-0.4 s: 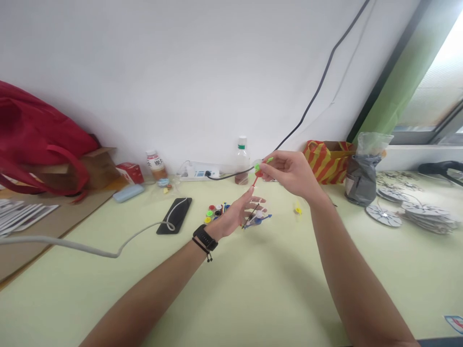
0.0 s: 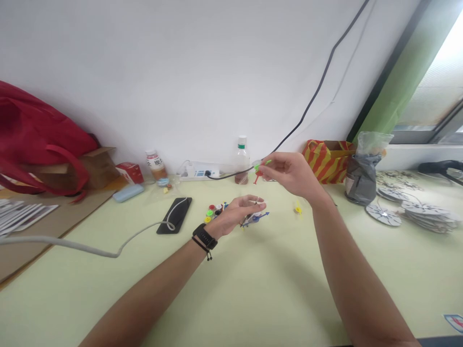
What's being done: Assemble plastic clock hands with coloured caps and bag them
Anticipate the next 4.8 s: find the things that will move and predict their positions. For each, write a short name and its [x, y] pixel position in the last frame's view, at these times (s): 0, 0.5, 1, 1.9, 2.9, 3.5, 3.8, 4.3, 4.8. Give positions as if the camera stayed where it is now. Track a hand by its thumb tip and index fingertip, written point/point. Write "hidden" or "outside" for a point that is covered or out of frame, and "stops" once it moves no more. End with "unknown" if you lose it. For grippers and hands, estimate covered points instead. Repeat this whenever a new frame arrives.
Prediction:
clear zip bag of clock hands: [253, 216] [255, 216] [255, 214] [250, 210] [252, 204] [242, 211] [244, 215] [247, 207] [242, 193]
green and red capped clock hands: [258, 171] [255, 177] [260, 177] [248, 211] [249, 203] [244, 209] [245, 212] [248, 204] [244, 191]
left hand: [266, 205]/[266, 203] [262, 199]/[266, 204] [245, 183]/[264, 203] [246, 184]/[259, 201] [248, 197]/[246, 198] [248, 198]/[250, 176] [251, 194]/[248, 192] [246, 189]/[244, 186] [244, 186]/[240, 186]
right hand: [260, 168]/[260, 170] [258, 174]/[258, 176] [259, 173]/[263, 177] [258, 191]/[259, 195] [266, 191]/[261, 194] [254, 205]/[248, 202] [248, 202]/[246, 202] [254, 192]/[258, 196] [253, 171]/[255, 174]

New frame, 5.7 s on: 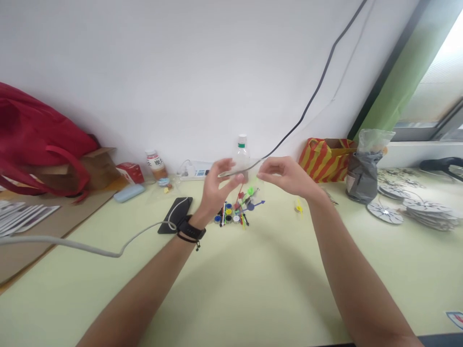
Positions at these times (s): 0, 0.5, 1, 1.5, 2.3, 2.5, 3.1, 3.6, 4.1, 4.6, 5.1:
clear zip bag of clock hands: [249, 195] [263, 223] [246, 220] [245, 222] [255, 229] [261, 231] [253, 235] [249, 232] stops
green and red capped clock hands: [246, 194] [252, 222] [241, 219] [241, 221] [250, 231] [250, 237] [248, 243] [241, 239] [240, 238] [242, 234] [242, 235]
yellow capped clock hand: [299, 207] [299, 207] [285, 182] [261, 183] [260, 226] [259, 236] [253, 236] [248, 233] [247, 233] [249, 230] [249, 229]
left hand: [242, 178]/[234, 162] [270, 231]/[267, 220] [254, 229]/[245, 214] [252, 229]/[245, 213] [264, 247]/[259, 223] [266, 247]/[263, 232] [251, 221]/[250, 215] [236, 209]/[238, 209] [242, 213]/[240, 209] [236, 211]/[237, 209] [240, 213]/[239, 211]
right hand: [259, 178]/[261, 181] [288, 179]/[291, 178] [283, 175]/[286, 174] [269, 177]/[270, 181] [258, 183]/[256, 189] [265, 176]/[263, 184] [261, 212]/[260, 215] [265, 210]/[262, 210] [260, 214]/[260, 206] [265, 211]/[261, 210] [261, 213]/[262, 210]

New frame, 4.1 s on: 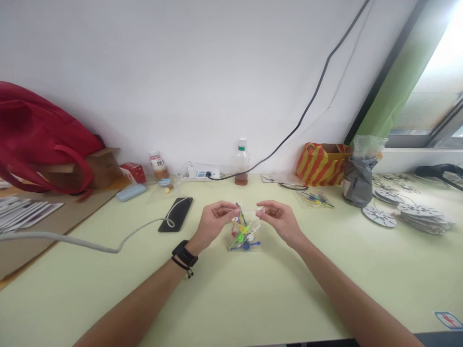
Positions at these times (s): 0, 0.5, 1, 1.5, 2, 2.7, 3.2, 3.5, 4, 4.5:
clear zip bag of clock hands: [245, 232] [247, 229] [247, 230] [246, 230] [247, 231] [246, 232] [247, 232] [252, 240] [250, 243] [249, 244]
green and red capped clock hands: [238, 236] [240, 233] [240, 233] [239, 232] [240, 232] [239, 233] [240, 233] [245, 240] [243, 246] [244, 247]
left hand: [240, 212]/[238, 209] [235, 211]/[236, 209] [238, 212]/[237, 210] [236, 214]/[236, 212] [238, 214]/[237, 213] [240, 215]/[241, 214] [239, 213]/[238, 217] [244, 220]/[243, 223] [246, 224]/[246, 227] [247, 226]/[246, 230]
right hand: [258, 213]/[257, 206] [262, 211]/[258, 210] [258, 213]/[259, 210] [260, 214]/[259, 213] [257, 213]/[255, 211] [255, 216]/[253, 214] [256, 215]/[256, 216] [252, 221]/[252, 224] [250, 223]/[250, 227] [250, 224]/[250, 229]

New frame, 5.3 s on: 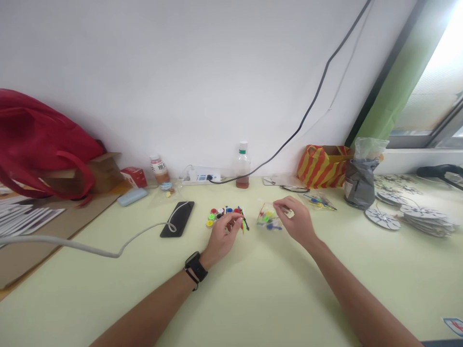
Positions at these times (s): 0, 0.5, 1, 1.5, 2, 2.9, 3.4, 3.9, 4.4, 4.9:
clear zip bag of clock hands: [269, 218] [305, 223] [339, 224] [334, 224] stops
white cap: hidden hidden hidden [237, 223] [238, 224] [249, 236] stops
black clock hand: [245, 222] [245, 222] [245, 222] [245, 222] [245, 222] [256, 220] [260, 220] [265, 222] hidden hidden
green cap: hidden hidden hidden [237, 217] [237, 217] [237, 217] [237, 217] [237, 217] [252, 220] [257, 217]
red clock hand: hidden hidden hidden [242, 215] [242, 215] [242, 215] [242, 215] [242, 215] [250, 213] [258, 211]
left hand: [242, 220]/[245, 219] [245, 227]/[248, 226] [246, 228]/[249, 228] [227, 213]/[231, 210] [239, 226]/[242, 225] [254, 241]/[255, 238] [255, 243]/[253, 239] [230, 222]/[237, 215] [242, 229]/[249, 218] [253, 247]/[256, 239]
right hand: [277, 207]/[274, 209] [287, 230]/[282, 224] [317, 224]/[311, 220] [290, 210]/[291, 209] [254, 230]/[246, 218] [267, 218]/[262, 217] [272, 218]/[270, 219] [277, 216]/[272, 213] [255, 239]/[253, 235] [262, 221]/[257, 220]

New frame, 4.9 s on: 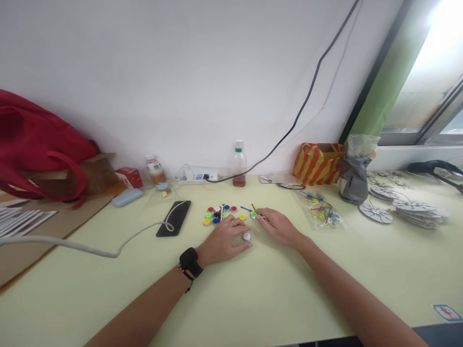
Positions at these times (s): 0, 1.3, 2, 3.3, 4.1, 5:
white cap: [247, 236] [244, 225] [244, 225] [245, 226] [243, 220] [247, 223]
white clock hand: hidden [238, 224] [236, 227] [252, 223] [247, 219] [248, 220]
left hand: [250, 243]/[253, 235] [249, 231]/[250, 225] [248, 226]/[249, 224] [249, 231]/[249, 227] [246, 225]/[244, 218] [247, 228]/[246, 220]
right hand: [258, 218]/[254, 217] [249, 223]/[249, 222] [252, 225]/[250, 232] [248, 225]/[250, 223] [256, 215]/[257, 233] [248, 224]/[248, 225]

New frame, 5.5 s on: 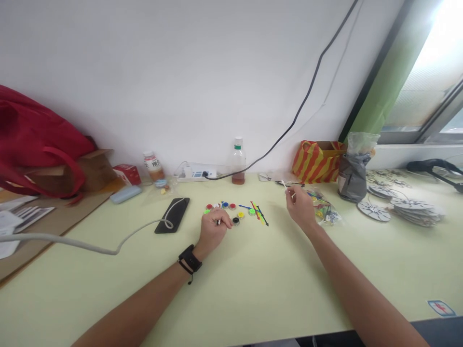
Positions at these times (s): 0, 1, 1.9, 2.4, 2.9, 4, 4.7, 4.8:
white cap: [287, 190] [287, 206] stops
white clock hand: [285, 187] [290, 206] stops
yellow cap: [241, 215] [241, 215] [244, 225] [242, 220] [244, 222] [240, 217] [240, 219] [241, 222]
yellow clock hand: [260, 216] [260, 216] [260, 216] [264, 206] [252, 218] [241, 217] [243, 219] [245, 221]
left hand: [224, 225]/[228, 230] [244, 228]/[242, 213] [245, 228]/[246, 225] [248, 227]/[244, 219] [249, 229]/[250, 221] [245, 223]/[242, 217] [245, 223]/[242, 219] [246, 225]/[243, 223]
right hand: [288, 191]/[287, 194] [263, 215]/[260, 220] [266, 208]/[265, 210] [257, 207]/[255, 209] [246, 221]/[249, 223] [247, 223]/[246, 224] [250, 220]/[253, 220] [252, 218]/[253, 218]

